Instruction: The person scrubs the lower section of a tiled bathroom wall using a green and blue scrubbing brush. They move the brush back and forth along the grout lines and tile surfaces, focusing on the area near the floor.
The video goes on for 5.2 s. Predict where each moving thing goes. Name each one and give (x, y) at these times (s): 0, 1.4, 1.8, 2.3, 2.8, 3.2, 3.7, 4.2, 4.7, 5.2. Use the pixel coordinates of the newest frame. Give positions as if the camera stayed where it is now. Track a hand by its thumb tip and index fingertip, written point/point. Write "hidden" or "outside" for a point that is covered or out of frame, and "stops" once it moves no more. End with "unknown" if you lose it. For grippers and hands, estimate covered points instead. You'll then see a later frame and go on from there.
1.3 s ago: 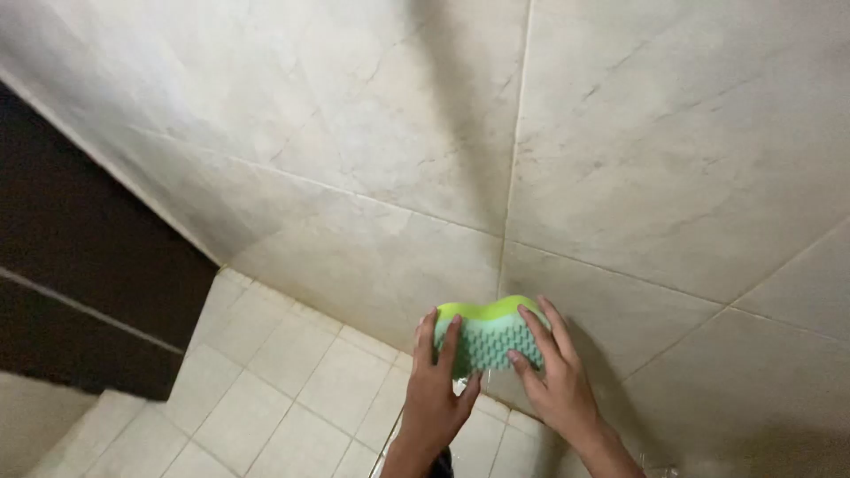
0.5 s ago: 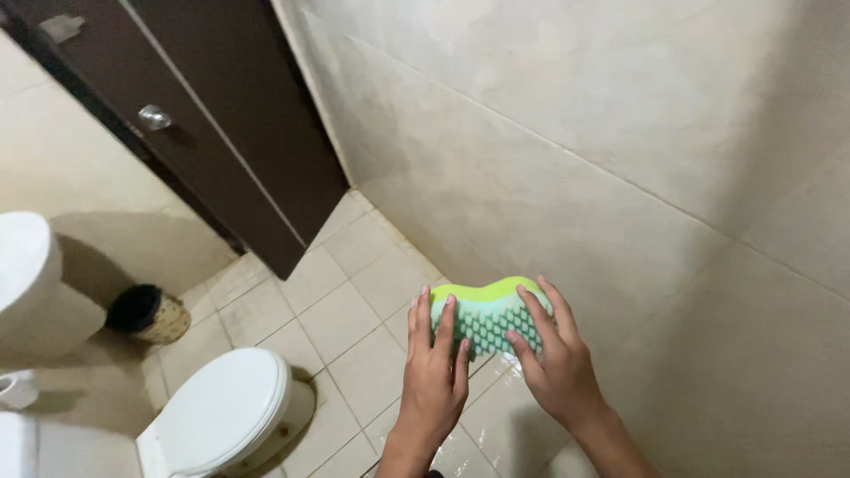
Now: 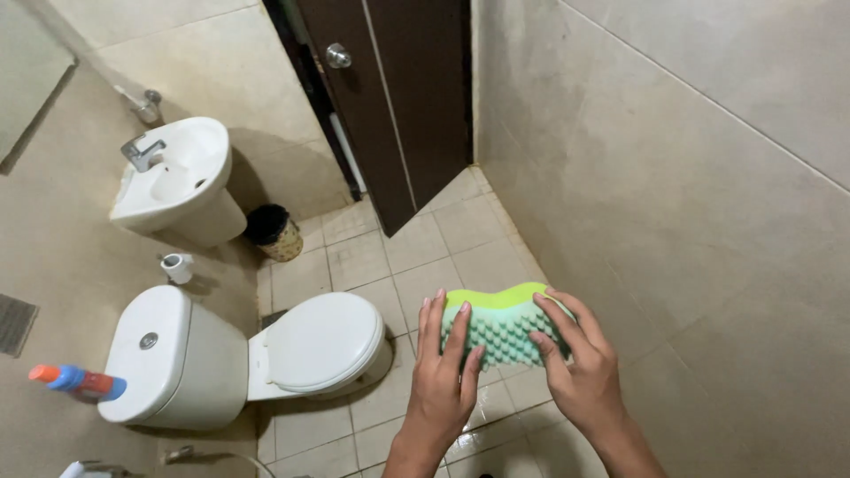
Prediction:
green and blue scrubbing sponge: (501, 324) (431, 196) (396, 150) (393, 106) (405, 11) outside outside outside outside outside
left hand: (480, 350)/(468, 306) (414, 216)/(396, 184) (382, 167)/(369, 139) (380, 125)/(368, 92) (394, 31)/outside outside outside outside outside outside
right hand: (536, 335)/(538, 297) (449, 202)/(448, 170) (413, 154)/(415, 127) (410, 115)/(412, 84) (421, 19)/outside outside outside outside outside (514, 22)/outside

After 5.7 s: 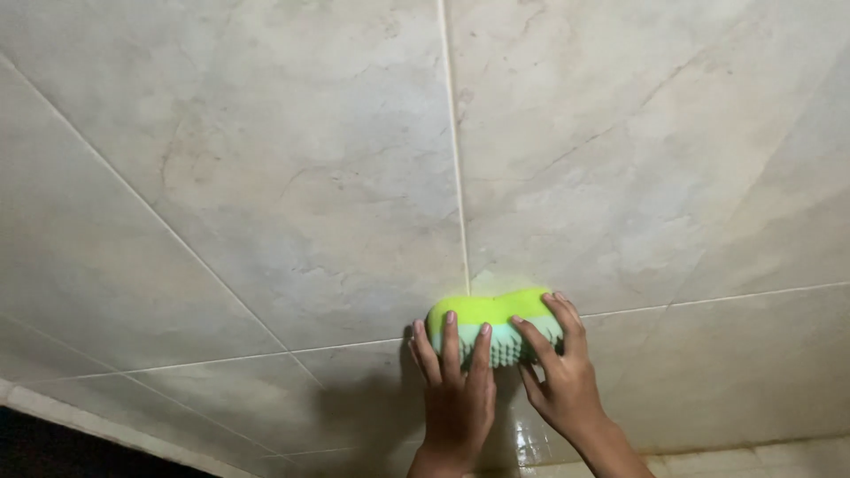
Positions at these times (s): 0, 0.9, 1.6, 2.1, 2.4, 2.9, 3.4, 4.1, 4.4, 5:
green and blue scrubbing sponge: (495, 325) (403, 351) (445, 340) (484, 333) (464, 335) (391, 345) (356, 351) (415, 345) (456, 341) (473, 339)
left hand: (485, 369)/(486, 328) (390, 392)/(377, 349) (429, 380)/(417, 338) (466, 373)/(455, 330) (447, 373)/(436, 333) (375, 381)/(362, 341) (339, 387)/(322, 350) (397, 380)/(383, 341) (437, 374)/(424, 336) (453, 372)/(444, 333)
right hand: (523, 362)/(517, 321) (424, 384)/(414, 345) (476, 370)/(478, 332) (514, 363)/(515, 327) (494, 363)/(494, 329) (422, 372)/(418, 339) (389, 376)/(383, 343) (449, 369)/(444, 336) (491, 365)/(488, 330) (508, 362)/(506, 329)

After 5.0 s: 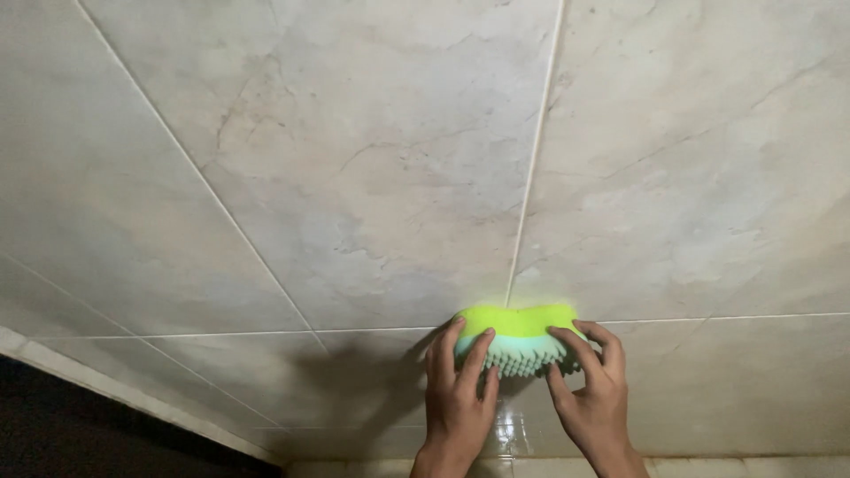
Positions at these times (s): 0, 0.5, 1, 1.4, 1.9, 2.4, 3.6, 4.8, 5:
green and blue scrubbing sponge: (518, 339) (457, 344) (393, 349) (385, 347) (452, 340) (508, 336) (401, 348) (486, 332) (513, 333)
left hand: (494, 372)/(489, 331) (433, 377)/(426, 336) (370, 382)/(360, 343) (362, 380)/(351, 342) (428, 372)/(419, 334) (485, 369)/(480, 331) (375, 378)/(370, 341) (451, 361)/(447, 327) (480, 363)/(478, 326)
right hand: (553, 366)/(554, 331) (490, 370)/(488, 334) (425, 374)/(419, 338) (420, 373)/(412, 337) (488, 366)/(482, 330) (546, 362)/(544, 326) (434, 371)/(431, 336) (524, 355)/(527, 321) (552, 355)/(558, 322)

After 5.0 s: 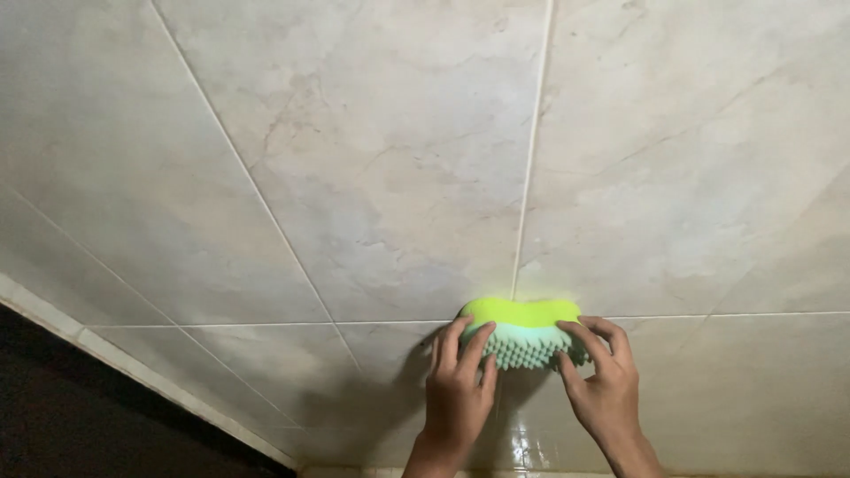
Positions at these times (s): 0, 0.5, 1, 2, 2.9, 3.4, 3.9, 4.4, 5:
green and blue scrubbing sponge: (522, 333) (542, 331) (501, 329) (401, 313) (463, 314) (525, 309) (552, 311) (507, 320) (427, 326)
left hand: (490, 361)/(489, 325) (516, 360)/(524, 325) (477, 358)/(479, 324) (384, 350)/(372, 315) (445, 352)/(437, 314) (506, 345)/(502, 310) (531, 349)/(531, 312) (483, 352)/(483, 319) (407, 359)/(402, 324)
right hand: (559, 355)/(564, 323) (572, 361)/(578, 323) (530, 358)/(532, 320) (436, 349)/(426, 310) (490, 353)/(484, 315) (553, 345)/(546, 310) (576, 346)/(574, 309) (529, 353)/(524, 318) (452, 357)/(441, 323)

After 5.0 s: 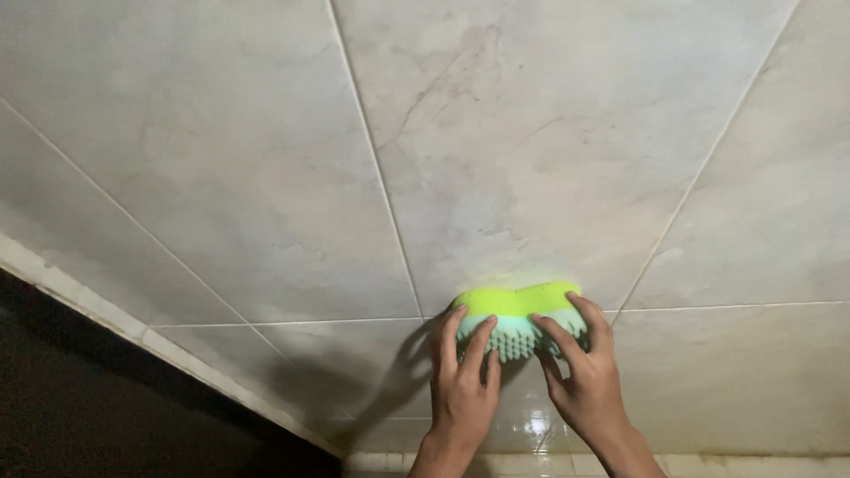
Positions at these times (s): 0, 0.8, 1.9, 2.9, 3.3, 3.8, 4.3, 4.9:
green and blue scrubbing sponge: (518, 320) (523, 279) (575, 316) (660, 328) (617, 333) (539, 330) (502, 335) (531, 338)
left hand: (494, 356)/(491, 318) (489, 313)/(492, 282) (559, 352)/(547, 312) (625, 363)/(639, 329) (585, 367)/(594, 331) (510, 363)/(516, 329) (478, 369)/(478, 334) (505, 371)/(502, 332)
right hand: (544, 354)/(537, 318) (554, 311)/(551, 276) (592, 353)/(592, 315) (672, 361)/(685, 325) (627, 360)/(639, 327) (547, 357)/(555, 328) (511, 362)/(515, 333) (543, 366)/(548, 333)

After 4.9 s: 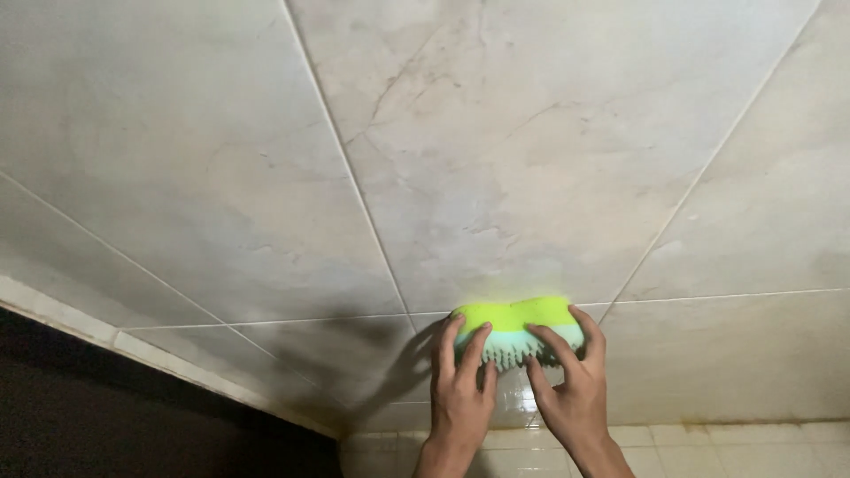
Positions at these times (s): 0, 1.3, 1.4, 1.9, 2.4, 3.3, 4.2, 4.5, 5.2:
green and blue scrubbing sponge: (517, 332) (598, 335) (589, 336) (529, 340) (485, 343) (492, 348) (522, 311) (527, 320) (524, 336)
left hand: (491, 367)/(487, 327) (566, 370)/(561, 326) (557, 370)/(551, 327) (499, 370)/(493, 330) (460, 373)/(450, 332) (464, 381)/(461, 342) (486, 346)/(479, 307) (493, 353)/(484, 318) (494, 366)/(486, 333)
right hand: (530, 360)/(534, 327) (615, 361)/(628, 321) (607, 363)/(619, 321) (547, 363)/(557, 324) (505, 365)/(512, 327) (514, 370)/(521, 338) (550, 335)/(570, 289) (551, 345)/(567, 301) (547, 360)/(560, 322)

